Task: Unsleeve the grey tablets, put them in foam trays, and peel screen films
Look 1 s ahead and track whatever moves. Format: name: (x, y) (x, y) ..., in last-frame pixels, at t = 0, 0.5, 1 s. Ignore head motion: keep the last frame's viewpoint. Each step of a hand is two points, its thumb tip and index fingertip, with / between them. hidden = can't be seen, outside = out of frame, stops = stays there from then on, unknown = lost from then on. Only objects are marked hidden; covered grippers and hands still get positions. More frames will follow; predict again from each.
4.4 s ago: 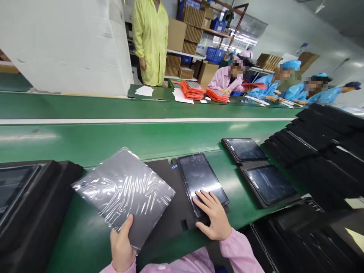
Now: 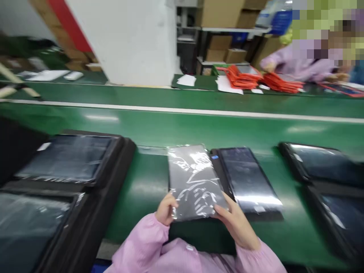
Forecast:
grey tablet in clear sleeve: (195, 182) (191, 163) (201, 177)

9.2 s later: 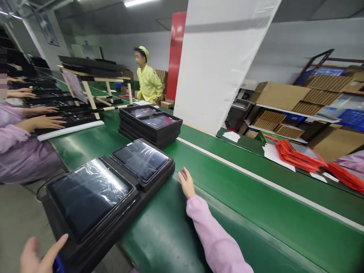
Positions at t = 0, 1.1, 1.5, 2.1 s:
black foam tray: (117, 180) (120, 182) (118, 179) (124, 179)
right hand: (179, 172)/(182, 166) (160, 158)/(167, 153) (158, 154)/(166, 153) (160, 154)/(168, 151)

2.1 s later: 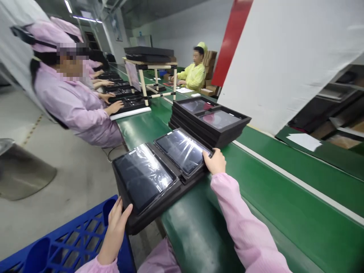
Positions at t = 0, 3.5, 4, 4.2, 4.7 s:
black foam tray: (165, 167) outside outside outside outside
tablet with black screen: (144, 176) outside (225, 270) (223, 268) outside
tablet with black screen: (183, 150) outside outside outside outside
clear screen film: (144, 176) outside (225, 270) (223, 268) outside
clear screen film: (183, 150) outside outside outside outside

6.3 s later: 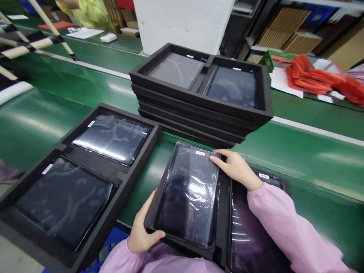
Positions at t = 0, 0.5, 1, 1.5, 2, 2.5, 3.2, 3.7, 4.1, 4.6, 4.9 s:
black foam tray: (225, 212) (221, 206) (217, 204) (219, 200) (220, 197) (224, 207) (217, 213) (215, 211) (215, 208) (221, 211) (221, 211)
tablet with black screen: (189, 196) (189, 194) (191, 191) (191, 190) (189, 188) (191, 194) (184, 196) (184, 193) stops
tablet with black screen: (259, 227) (245, 212) (245, 214) (247, 205) (247, 205) (251, 214) (253, 235) (248, 236) (255, 229) (254, 226) (254, 226)
clear screen film: (189, 196) (196, 194) (215, 202) (232, 207) (234, 210) (200, 203) (194, 185) (158, 189) (182, 189) (186, 193) (186, 193)
clear screen film: (259, 227) (243, 210) (241, 212) (243, 203) (244, 203) (250, 212) (255, 234) (250, 236) (259, 231) stops
left hand: (164, 232)/(153, 192) (164, 232)/(154, 190) (162, 233)/(156, 196) (163, 233)/(160, 198) (153, 225)/(159, 199) (149, 216)/(158, 203) (153, 216)/(150, 198) (152, 213)/(152, 198) (158, 217)/(162, 202) (216, 243)/(229, 221) (225, 254)/(236, 222)
right hand: (210, 156)/(210, 152) (220, 159)/(219, 160) (231, 163)/(233, 167) (241, 166)/(247, 170) (246, 168)/(253, 173) (241, 175)/(244, 179) (219, 156)/(214, 149) (203, 145)/(198, 137) (224, 152)/(220, 145) (271, 178)/(264, 174) (274, 183)/(265, 178)

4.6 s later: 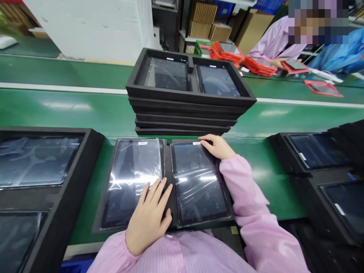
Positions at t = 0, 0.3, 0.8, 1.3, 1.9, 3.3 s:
clear screen film: (199, 182) (199, 182) (199, 182) (199, 179) (202, 181) (245, 197)
left hand: (166, 208)/(173, 186) (176, 212)/(178, 183) (179, 213)/(175, 178) (175, 194)/(179, 182) (175, 206)/(176, 193) (180, 226)/(177, 181)
right hand: (202, 141)/(198, 139) (204, 143)/(199, 142) (204, 143)/(202, 142) (207, 145)/(208, 146) (222, 145)/(225, 145) (252, 162)/(252, 158)

